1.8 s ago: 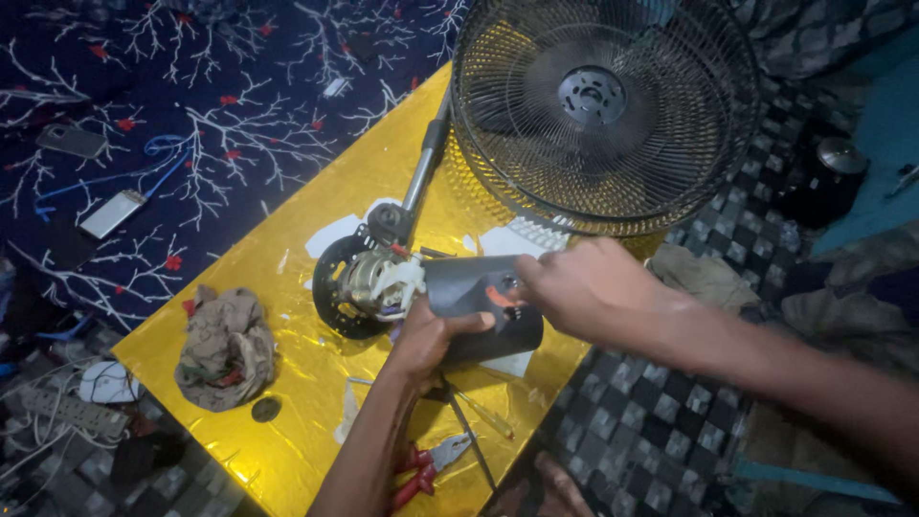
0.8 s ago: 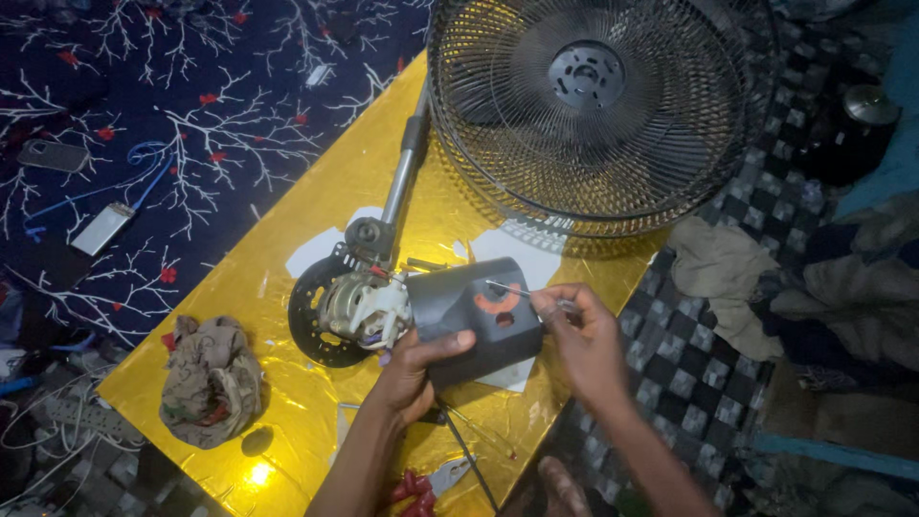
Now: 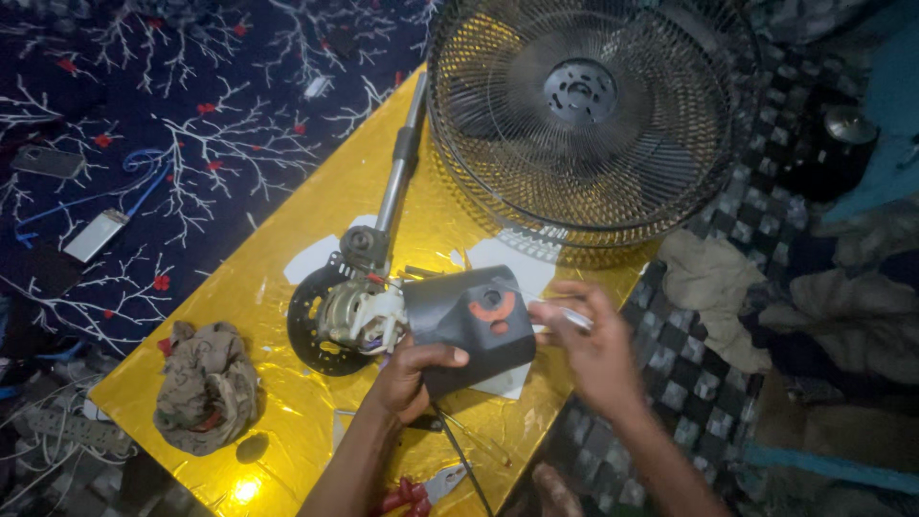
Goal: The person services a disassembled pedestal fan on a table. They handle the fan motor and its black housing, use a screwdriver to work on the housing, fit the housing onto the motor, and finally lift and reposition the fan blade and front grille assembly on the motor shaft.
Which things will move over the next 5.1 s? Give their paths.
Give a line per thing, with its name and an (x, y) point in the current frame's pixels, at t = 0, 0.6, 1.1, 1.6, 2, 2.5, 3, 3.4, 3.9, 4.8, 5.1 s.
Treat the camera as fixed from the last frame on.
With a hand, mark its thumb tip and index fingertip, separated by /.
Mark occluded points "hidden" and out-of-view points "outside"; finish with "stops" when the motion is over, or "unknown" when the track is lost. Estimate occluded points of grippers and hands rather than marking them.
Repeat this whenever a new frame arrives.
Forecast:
black motor housing: (468, 325) (471, 318) (472, 315) stops
small clear-handled screwdriver: (563, 314) (553, 287) (539, 276) (520, 289) hidden hidden hidden hidden (552, 264) (540, 258) hidden
left hand: (459, 358)/(481, 305) (469, 336)/(477, 287) (467, 328)/(480, 285) (470, 321)/(473, 285) (469, 322)/(467, 284) (477, 319)/(476, 289) (481, 328)/(473, 294) (481, 327)/(480, 297) (479, 319)/(476, 283) (475, 326)/(480, 278) (477, 327)/(482, 278)
right hand: (544, 307)/(551, 289) (546, 295)/(545, 288) (536, 274)/(533, 271) (512, 304)/(520, 289) (520, 284)/(510, 273) (527, 305)/(523, 270) (547, 299)/(528, 289) (549, 307)/(534, 289) (554, 286)/(564, 274) (534, 270)/(535, 257) (541, 276)/(525, 260)

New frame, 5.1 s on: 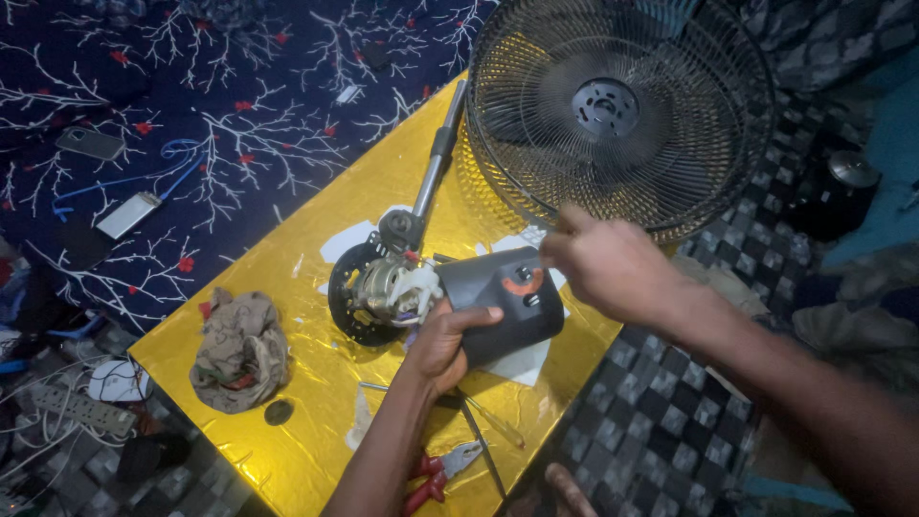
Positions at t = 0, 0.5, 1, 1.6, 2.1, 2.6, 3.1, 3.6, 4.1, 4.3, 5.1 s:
black motor housing: (498, 303) (500, 306) (502, 303) (500, 307) (500, 307) (492, 304) (495, 305) (493, 311) (482, 320) (482, 316) (471, 299)
small clear-handled screwdriver: hidden hidden hidden hidden hidden hidden hidden (565, 253) (546, 312) hidden hidden
left hand: (498, 315)/(503, 272) (498, 317)/(499, 276) (505, 313)/(501, 274) (500, 320)/(498, 276) (501, 320)/(499, 279) (490, 319)/(490, 281) (495, 320)/(492, 279) (488, 326)/(487, 295) (469, 339)/(464, 312) (469, 334)/(462, 304) (463, 311)/(461, 291)
right hand: (562, 271)/(548, 255) (537, 282)/(549, 264) (568, 263)/(551, 241) (567, 279)/(544, 262) (535, 277)/(555, 263) (566, 270)/(545, 258) (548, 285)/(545, 265) (554, 266)/(557, 261) (539, 320)/(526, 295) (531, 330)/(522, 294) (515, 311)/(513, 274)

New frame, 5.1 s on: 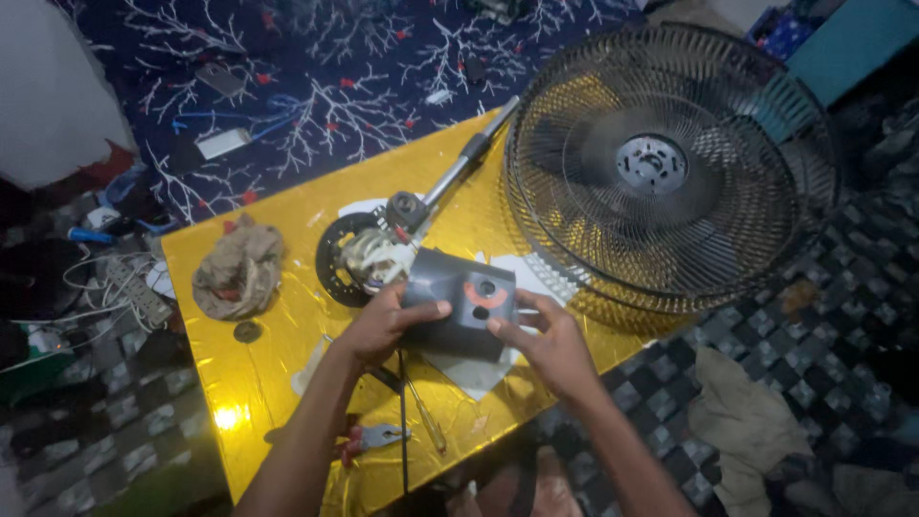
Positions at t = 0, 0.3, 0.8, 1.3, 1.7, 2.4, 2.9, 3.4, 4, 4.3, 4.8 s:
black motor housing: (458, 303) (450, 309) (446, 325) (453, 319) (460, 317) (466, 326) (469, 316) (472, 313) (477, 312) (477, 312) (485, 310)
small clear-handled screwdriver: hidden hidden hidden hidden hidden hidden (564, 324) (564, 314) (551, 312) (543, 310) hidden
left hand: (443, 309)/(452, 292) (435, 316)/(444, 299) (430, 344)/(433, 328) (434, 340)/(447, 313) (440, 343)/(456, 315) (456, 348)/(468, 315) (462, 335)/(466, 310) (463, 332)/(472, 303) (467, 331)/(477, 304) (469, 332)/(477, 305) (480, 330)/(485, 304)
right hand: (493, 328)/(510, 296) (485, 338)/(496, 306) (487, 356)/(493, 318) (487, 354)/(497, 320) (493, 355)/(506, 322) (501, 347)/(514, 323) (553, 345)/(561, 314) (543, 310)/(534, 311) (542, 304)/(535, 318) (526, 313)/(530, 310) (556, 328)/(538, 307)

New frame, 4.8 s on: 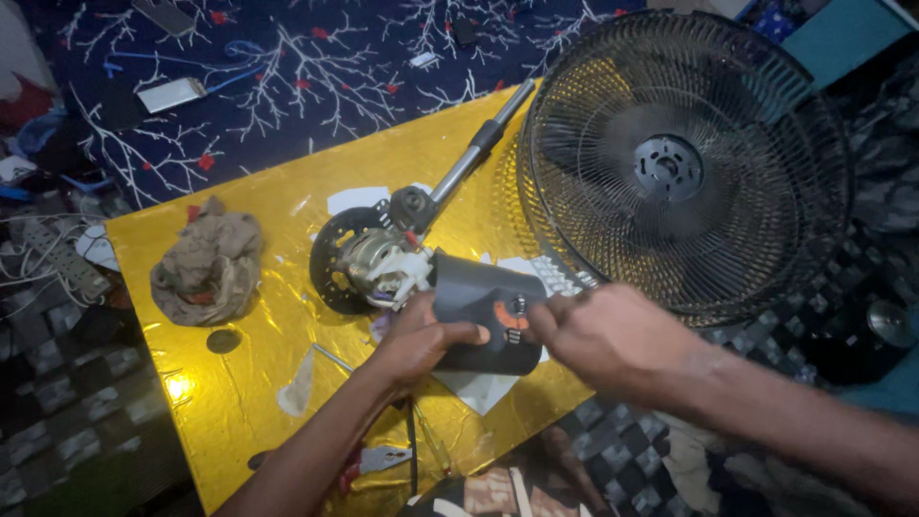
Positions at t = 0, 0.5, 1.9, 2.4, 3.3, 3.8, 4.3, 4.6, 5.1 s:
left hand: (481, 337)/(484, 306) (488, 336)/(494, 307) (480, 344)/(482, 308) (477, 345)/(481, 314) (480, 342)/(485, 312) (479, 344)/(481, 310) (487, 350)/(492, 306) stops
right hand: (568, 342)/(549, 319) (555, 338)/(573, 323) (561, 327)/(569, 318) (561, 339)/(564, 321) (559, 337)/(564, 322) (559, 337)/(564, 320) (589, 350)/(564, 314) (583, 348)/(567, 321) (557, 326)/(582, 330)

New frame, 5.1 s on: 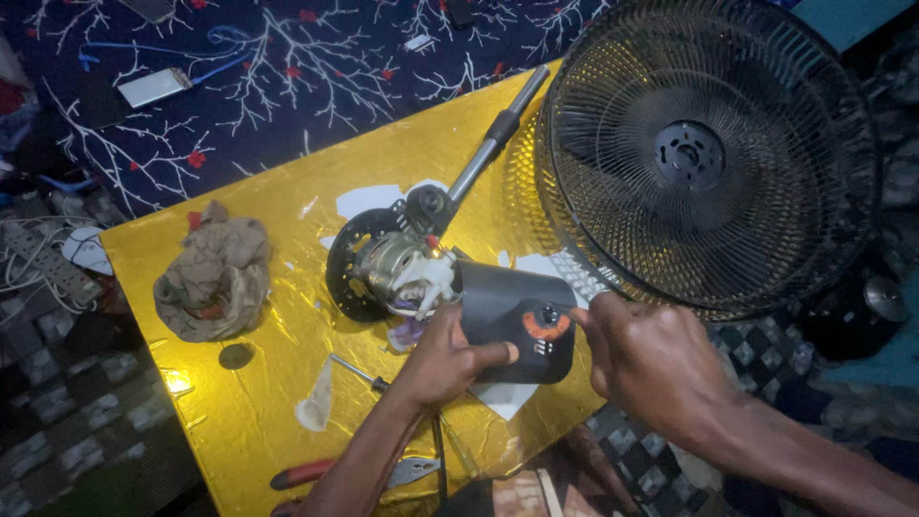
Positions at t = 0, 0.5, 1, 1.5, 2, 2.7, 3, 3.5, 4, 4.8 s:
black motor housing: (514, 323) (503, 319) (510, 325) (516, 324) (509, 320) (481, 317) (476, 318) (481, 317) (504, 305) (504, 305)
small clear-handled screwdriver: (572, 314) (585, 313) hidden hidden hidden (548, 315) (548, 312) (562, 304) (469, 388) (312, 364)
left hand: (513, 355)/(516, 309) (499, 349)/(496, 302) (509, 354)/(514, 313) (517, 355)/(523, 313) (508, 347)/(507, 309) (467, 341)/(459, 299) (459, 337)/(458, 294) (450, 336)/(426, 300) (451, 390)/(450, 366) (308, 339)/(279, 342)
right hand: (582, 325)/(608, 329) (578, 335)/(603, 306) (608, 363)/(592, 328) (589, 342)/(603, 336) (577, 314)/(607, 333) (535, 322)/(531, 294) (525, 319)/(520, 290) (563, 308)/(545, 291) (492, 397)/(465, 374) (554, 326)/(566, 246)

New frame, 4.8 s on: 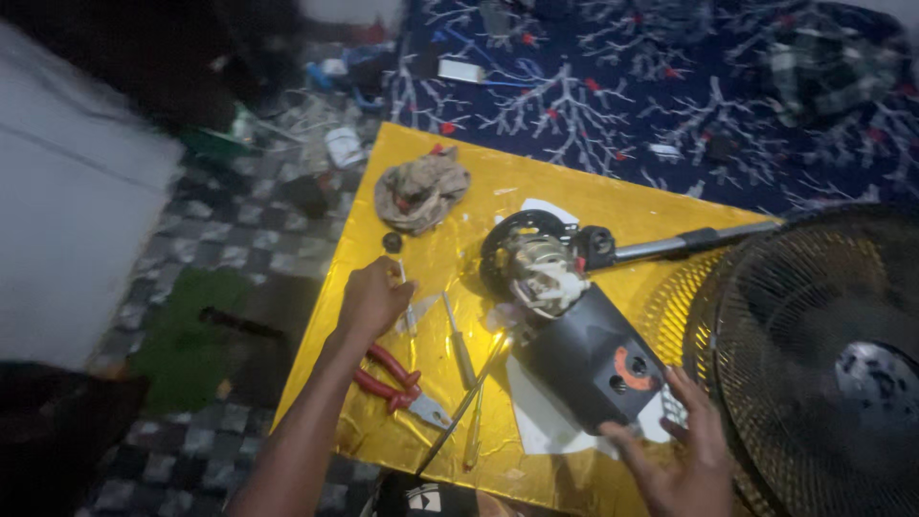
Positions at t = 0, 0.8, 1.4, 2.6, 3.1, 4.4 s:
black motor housing: (592, 359) (606, 342) (600, 343) (607, 350) (586, 302) (494, 221)
fan motor with mounting plate and pole: (536, 266) (535, 269) (538, 268) (544, 261) (497, 265) (493, 301)
small clear-handled screwdriver: (406, 302) (435, 298) (435, 298) hidden hidden hidden
left hand: (417, 283)/(398, 271) (519, 316)/(502, 263) (513, 346)/(513, 330) (495, 252)/(489, 257) (477, 272)/(475, 281) (460, 224)/(437, 201)
right hand: (611, 431)/(675, 373) (635, 408)/(719, 351) (657, 378)/(675, 340) (705, 363)/(653, 358) (663, 250)/(682, 256) (561, 327)/(577, 319)

